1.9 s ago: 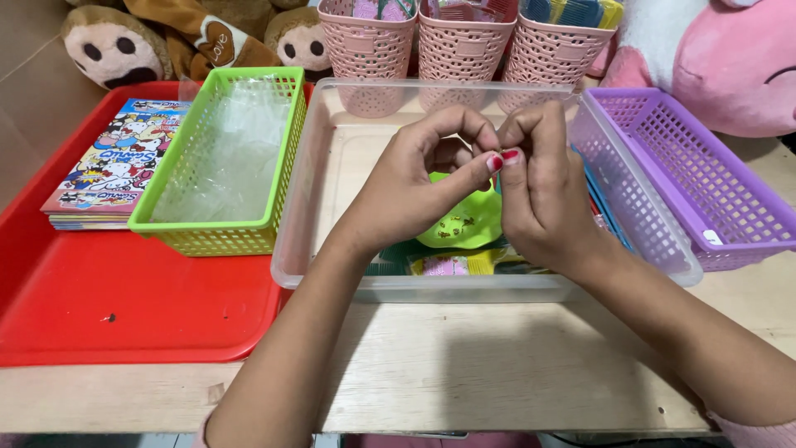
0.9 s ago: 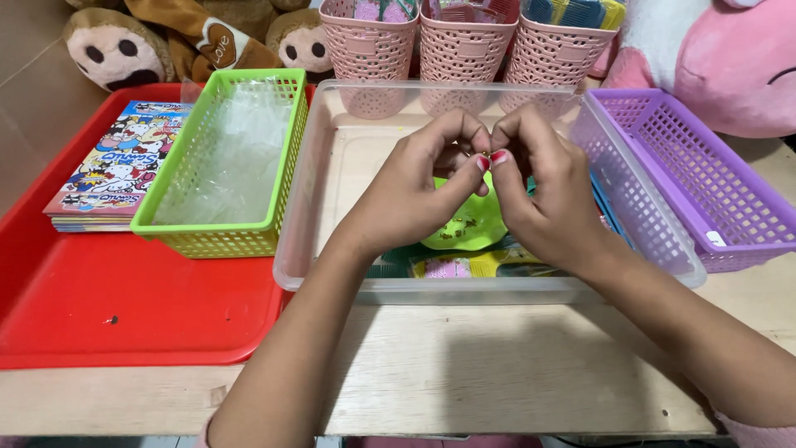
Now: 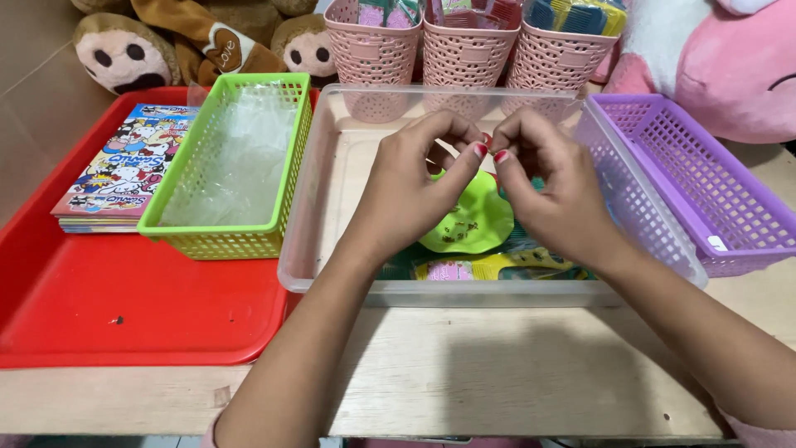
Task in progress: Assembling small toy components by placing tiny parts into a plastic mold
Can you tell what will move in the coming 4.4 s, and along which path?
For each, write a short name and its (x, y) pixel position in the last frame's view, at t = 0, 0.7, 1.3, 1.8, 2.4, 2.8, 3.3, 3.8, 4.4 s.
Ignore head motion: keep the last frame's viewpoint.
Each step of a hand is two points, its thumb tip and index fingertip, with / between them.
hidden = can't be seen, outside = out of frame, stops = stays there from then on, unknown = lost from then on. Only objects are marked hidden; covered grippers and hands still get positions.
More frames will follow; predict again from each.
left hand: (474, 148)/(481, 146) (471, 141)/(476, 136) (485, 146)/(488, 144) (486, 151)/(488, 146) (480, 159)/(475, 151) (411, 205)/(389, 196) (418, 214)/(410, 164) (433, 175)/(438, 107) (446, 159)/(447, 102)
right hand: (498, 150)/(495, 157) (493, 153)/(500, 156) (499, 151)/(504, 155) (503, 149)/(509, 154) (500, 157)/(502, 163) (470, 207)/(472, 209) (456, 201)/(460, 198) (461, 229)/(462, 222) (462, 219)/(466, 222)

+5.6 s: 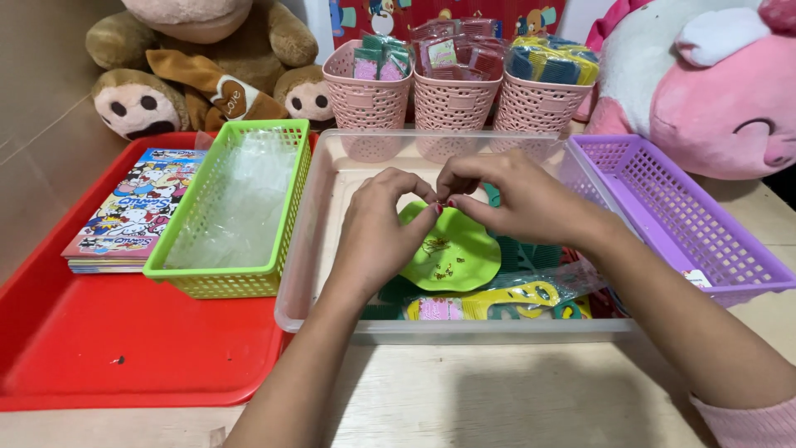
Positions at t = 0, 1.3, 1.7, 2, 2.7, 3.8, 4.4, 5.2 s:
small gold safety pin: (442, 203) (457, 204) (459, 212) (459, 202) hidden hidden hidden hidden
small gold safety pin: hidden hidden hidden hidden hidden hidden (446, 198) (475, 186)
left hand: (433, 210)/(435, 206) (449, 204)/(450, 201) (448, 219)/(447, 218) (451, 208)/(446, 210) (407, 159)/(396, 142) (428, 190)/(422, 168) (426, 190)/(427, 179) (463, 190)/(472, 186)
right hand: (449, 201)/(445, 198) (460, 211)/(459, 214) (467, 215)/(475, 213) (472, 202)/(480, 203) (464, 210)/(466, 207) (458, 268)/(456, 256) (453, 200)/(443, 194) (485, 186)/(484, 175)

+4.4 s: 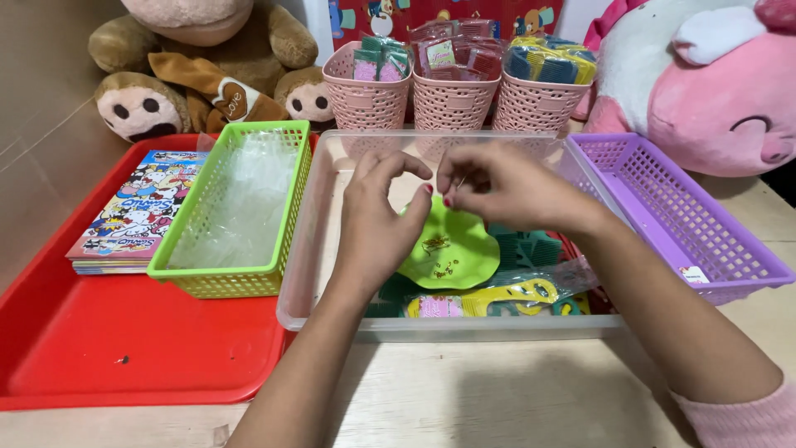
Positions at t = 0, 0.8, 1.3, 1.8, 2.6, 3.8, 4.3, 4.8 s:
small gold safety pin: (444, 197) (472, 184) (468, 192) (471, 196) (465, 212) hidden (459, 200) (457, 206)
left hand: (424, 189)/(425, 178) (460, 188)/(469, 184) (460, 188)/(470, 183) (464, 192)/(469, 187) (455, 222)/(459, 219) (465, 229)/(466, 241) (452, 209)/(460, 206) (450, 211)/(458, 204)
right hand: (451, 198)/(442, 193) (482, 185)/(482, 173) (479, 193)/(467, 183) (483, 192)/(477, 192) (462, 213)/(473, 214) (479, 228)/(483, 234) (480, 198)/(466, 198) (464, 204)/(462, 204)

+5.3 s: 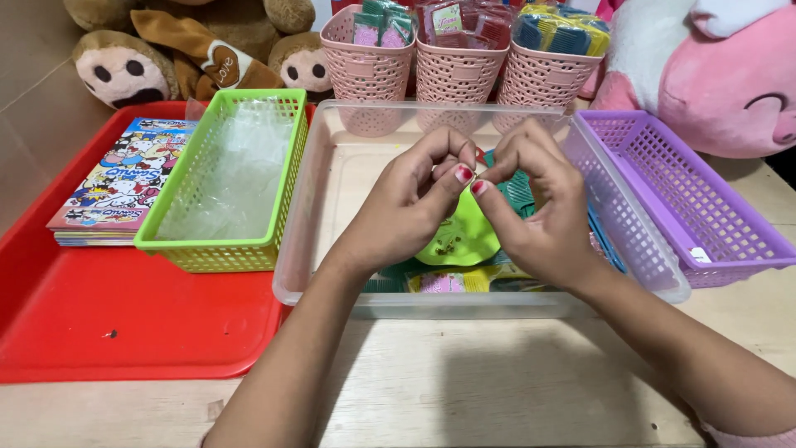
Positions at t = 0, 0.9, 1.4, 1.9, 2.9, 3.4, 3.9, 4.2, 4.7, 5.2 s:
left hand: (464, 171)/(478, 171) (467, 179)/(470, 163) (463, 180)/(466, 180) (464, 181)/(467, 178) (467, 174)/(474, 176) (465, 176)/(470, 178) (475, 180)/(470, 183) (471, 182)/(468, 183) (442, 181)/(447, 157) (412, 248)/(414, 222)
right hand: (477, 177)/(489, 184) (486, 161)/(488, 157) (477, 175)/(474, 169) (483, 167)/(484, 167) (496, 161)/(500, 168) (497, 170)/(497, 176) (491, 172)/(483, 159) (485, 171)/(488, 175) (470, 192)/(469, 193) (445, 219)/(453, 214)

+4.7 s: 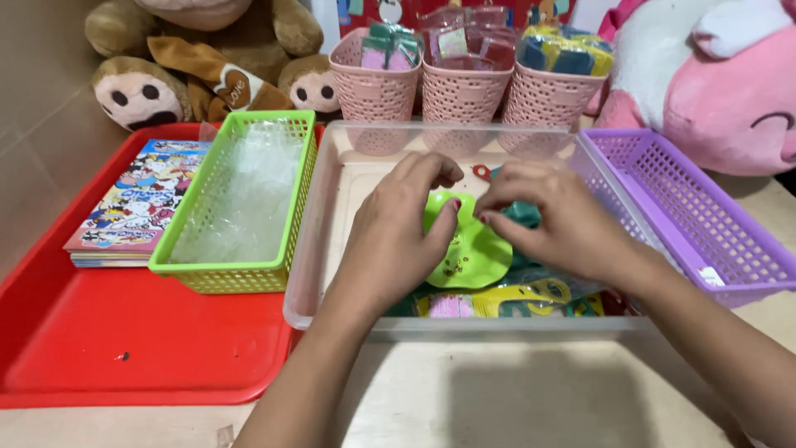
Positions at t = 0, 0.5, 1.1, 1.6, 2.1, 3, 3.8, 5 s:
small gold safety pin: hidden hidden hidden hidden hidden (440, 244) (454, 246) (501, 219)
left hand: (451, 206)/(455, 184) (421, 269)/(422, 243) (416, 293)/(418, 285) (420, 289)/(420, 279) (424, 286)/(417, 280) (432, 233)/(427, 237) (451, 252)/(451, 241) (495, 227)/(504, 221)
right hand: (478, 216)/(477, 217) (453, 240)/(461, 235) (478, 264)/(454, 264) (456, 274)/(442, 278) (464, 265)/(455, 278) (465, 275)/(462, 274) (456, 248)/(454, 250) (499, 217)/(493, 226)

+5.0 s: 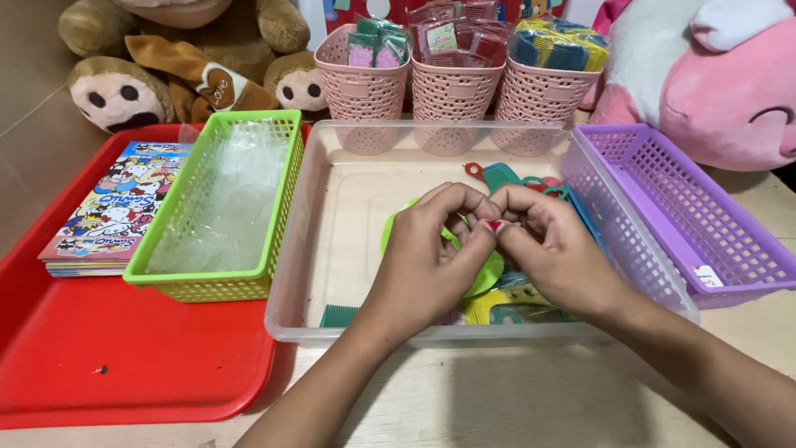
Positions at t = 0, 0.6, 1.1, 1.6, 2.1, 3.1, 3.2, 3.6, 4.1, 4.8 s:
small gold safety pin: (490, 220) (483, 231) (480, 239) (486, 246) (481, 240) (477, 237) (473, 241) (465, 245) (473, 237) (483, 233)
left hand: (483, 229)/(493, 223) (472, 240)/(483, 227) (464, 251)/(474, 250) (476, 251)/(486, 251) (472, 241)/(475, 247) (463, 239)/(467, 238) (457, 243)/(463, 241) (460, 239)/(461, 244) (464, 231)/(485, 227) (476, 230)/(468, 231)
right hand: (488, 218)/(482, 228) (481, 221)/(486, 238) (471, 240)/(469, 252) (478, 243)/(475, 262) (477, 239)/(470, 252) (481, 237)/(490, 249) (476, 242)/(490, 255) (470, 252)/(485, 266) (478, 243)/(479, 252) (490, 231)/(494, 246)

